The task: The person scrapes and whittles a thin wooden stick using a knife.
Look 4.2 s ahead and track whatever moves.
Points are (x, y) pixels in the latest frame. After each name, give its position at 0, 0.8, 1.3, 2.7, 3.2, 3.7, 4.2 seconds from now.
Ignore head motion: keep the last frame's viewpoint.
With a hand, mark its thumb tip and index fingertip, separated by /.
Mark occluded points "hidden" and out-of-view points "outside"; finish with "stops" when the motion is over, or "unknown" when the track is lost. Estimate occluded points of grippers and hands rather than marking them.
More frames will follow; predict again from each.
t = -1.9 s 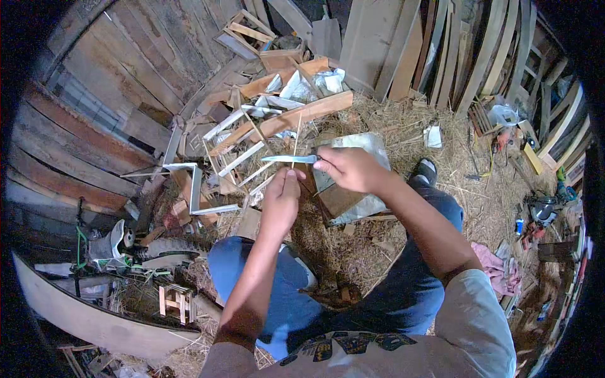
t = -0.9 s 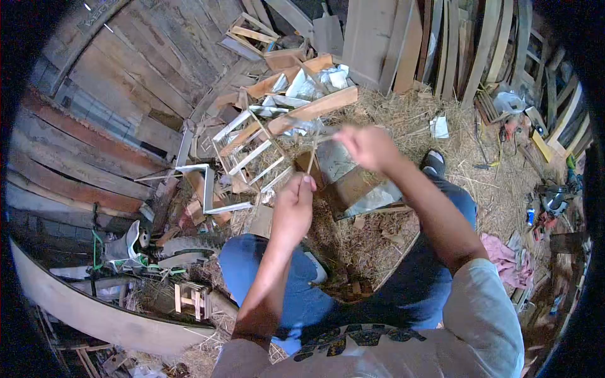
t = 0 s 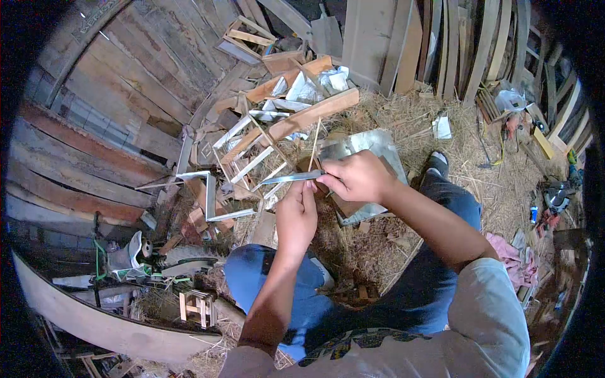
steel knife with dark handle: (304, 176) (310, 166) (346, 110) (306, 167) (311, 164) (357, 116) (301, 176)
right hand: (323, 182)/(337, 177) (326, 173)/(339, 170) (349, 126)/(361, 130) (326, 172)/(335, 167) (331, 171)/(345, 165) (359, 120)/(368, 127) (320, 180)/(337, 169)

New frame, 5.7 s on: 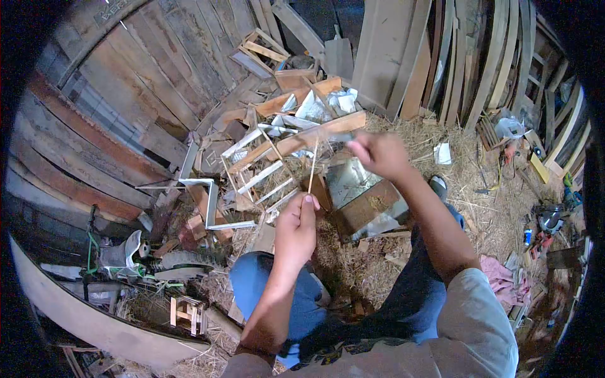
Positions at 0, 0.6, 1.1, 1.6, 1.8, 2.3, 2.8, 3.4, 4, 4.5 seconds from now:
steel knife with dark handle: (338, 138) (318, 183) (340, 147) (372, 120) (324, 170) (326, 187) (376, 124) (348, 149) (298, 186) (278, 147)
thin wooden stick: (312, 177) (321, 174) (321, 179) (324, 177) (323, 182) (329, 181) (323, 187) (327, 185) (272, 218) (218, 285)
left hand: (308, 200)/(316, 211) (317, 200)/(323, 202) (320, 203)/(329, 212) (321, 200)/(329, 208) (319, 199)/(328, 209) (322, 199)/(333, 211) (317, 205)/(326, 216) (324, 202)/(332, 213) (271, 242)/(284, 252) (227, 308)/(245, 317)
right hand: (348, 145)/(359, 146) (333, 189)/(350, 183) (349, 160)/(361, 164) (371, 128)/(373, 131) (341, 176)/(354, 176) (341, 192)/(358, 183) (377, 134)/(387, 144) (362, 158)/(377, 158) (311, 196)/(333, 194) (298, 150)/(319, 157)

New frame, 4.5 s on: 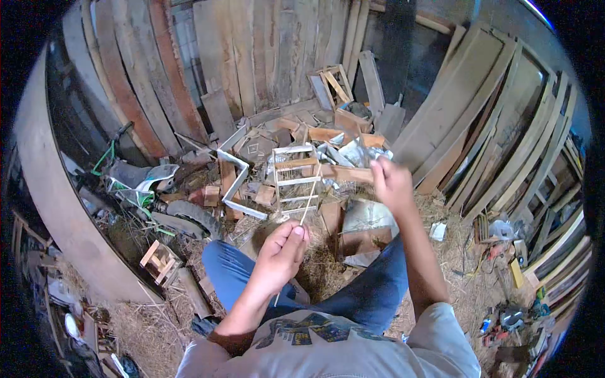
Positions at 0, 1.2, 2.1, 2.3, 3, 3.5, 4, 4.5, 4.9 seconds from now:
steel knife with dark handle: (363, 159) (402, 230) (344, 220) (330, 231) (312, 223) (313, 218) (326, 191) (347, 165) (311, 206)
thin wooden stick: (306, 210) (370, 259) (342, 225) (337, 219) (316, 214) (317, 214) (310, 220) (300, 216) (299, 221)
left hand: (302, 228)/(310, 239) (361, 270)/(366, 282) (335, 245)/(342, 255) (329, 245)/(336, 253) (308, 243)/(311, 247) (308, 241)/(311, 245) (304, 243)/(307, 245) (296, 242)/(297, 243) (294, 247)/(293, 245)
right hand: (373, 165)/(380, 174) (409, 248)/(422, 254) (357, 230)/(370, 226) (342, 236)/(361, 231) (329, 221)/(351, 219) (325, 227)/(345, 221) (335, 202)/(352, 200) (349, 182)/(363, 188) (328, 207)/(343, 207)

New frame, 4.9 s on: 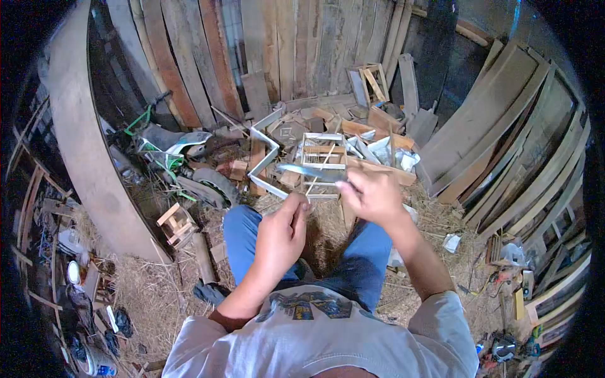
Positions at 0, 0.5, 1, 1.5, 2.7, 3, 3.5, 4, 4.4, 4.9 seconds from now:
steel knife with dark handle: (327, 175) (346, 163) (359, 172) (347, 178) (383, 124) (367, 119) (336, 153) (325, 171) (327, 168) (392, 105)
thin wooden stick: (313, 182) (309, 195) (302, 201) (276, 148) (334, 158) (344, 152) (347, 119) (345, 120) (353, 114) (341, 125)
left hand: (304, 206)/(304, 204) (303, 217)/(307, 222) (307, 212)/(311, 214) (279, 156)/(280, 153) (307, 179)/(310, 176) (327, 178)/(332, 190) (321, 163)/(330, 175) (320, 169)/(325, 172) (327, 164)/(326, 172) (309, 170)/(313, 178)
right hand: (342, 178)/(357, 181) (355, 175)/(363, 181) (366, 183)/(367, 204) (339, 191)/(343, 208) (365, 134)/(360, 138) (353, 136)/(350, 139) (351, 165)/(360, 167) (336, 180)/(354, 176) (339, 180)/(358, 169) (380, 131)/(394, 138)

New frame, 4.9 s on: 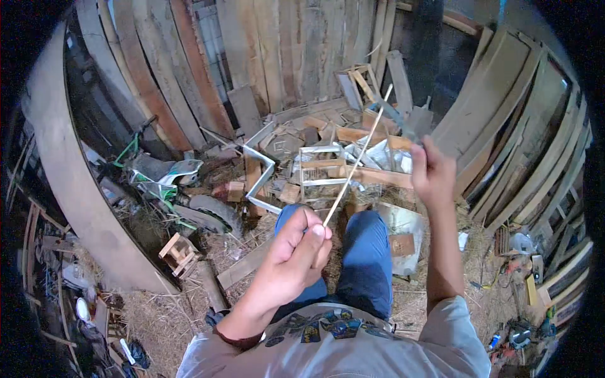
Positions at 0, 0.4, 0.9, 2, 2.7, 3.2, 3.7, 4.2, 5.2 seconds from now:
steel knife with dark handle: (405, 128) (319, 211) (336, 207) (380, 183) (402, 157) (381, 174) (392, 158) (402, 160) (394, 149)
thin wooden stick: (354, 167) (352, 149) (364, 152) (375, 179) (384, 174) (380, 163) (374, 168) (379, 180) (378, 171)
left hand: (321, 227)/(327, 235) (318, 212)/(327, 216) (332, 213)/(340, 217) (343, 237)/(350, 246) (358, 226)/(364, 231) (358, 213)/(359, 214) (348, 220)/(348, 219) (352, 233)/(353, 229) (370, 210)/(377, 217)
right hand: (394, 160)/(408, 165) (336, 216)/(364, 208) (355, 204)/(379, 201) (389, 206)/(413, 202) (395, 194)/(409, 194) (391, 186)/(405, 184) (400, 173)/(414, 180) (408, 169)/(415, 168) (389, 152)/(385, 154)

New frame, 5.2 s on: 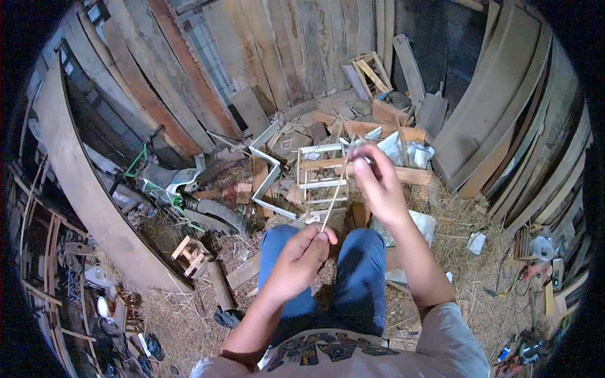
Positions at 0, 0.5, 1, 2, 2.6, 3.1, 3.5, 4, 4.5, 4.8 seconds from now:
steel knife with dark handle: (361, 159) (301, 189) (233, 215) (256, 223) (266, 236) (278, 215) (272, 238) (275, 239) (300, 232) (308, 218)
thin wooden stick: (337, 189) (291, 187) (233, 179) (248, 218) (265, 224) (259, 236) (269, 235) (270, 242) (284, 241) (291, 246)
left hand: (325, 236)/(335, 243) (283, 241)/(292, 245) (230, 235)/(242, 240) (243, 253)/(245, 270) (257, 261)/(260, 278) (258, 257)/(260, 273) (263, 260)/(265, 278) (266, 268)/(264, 280) (275, 269)/(267, 282) (282, 271)/(272, 284)
right hand: (354, 163)/(352, 165) (313, 198)/(316, 188) (248, 219)/(255, 210) (274, 233)/(294, 229) (281, 245)/(297, 237) (288, 231)/(309, 225) (287, 243)/(306, 235) (288, 244)/(309, 237) (308, 241)/(329, 238) (316, 233)/(336, 227)

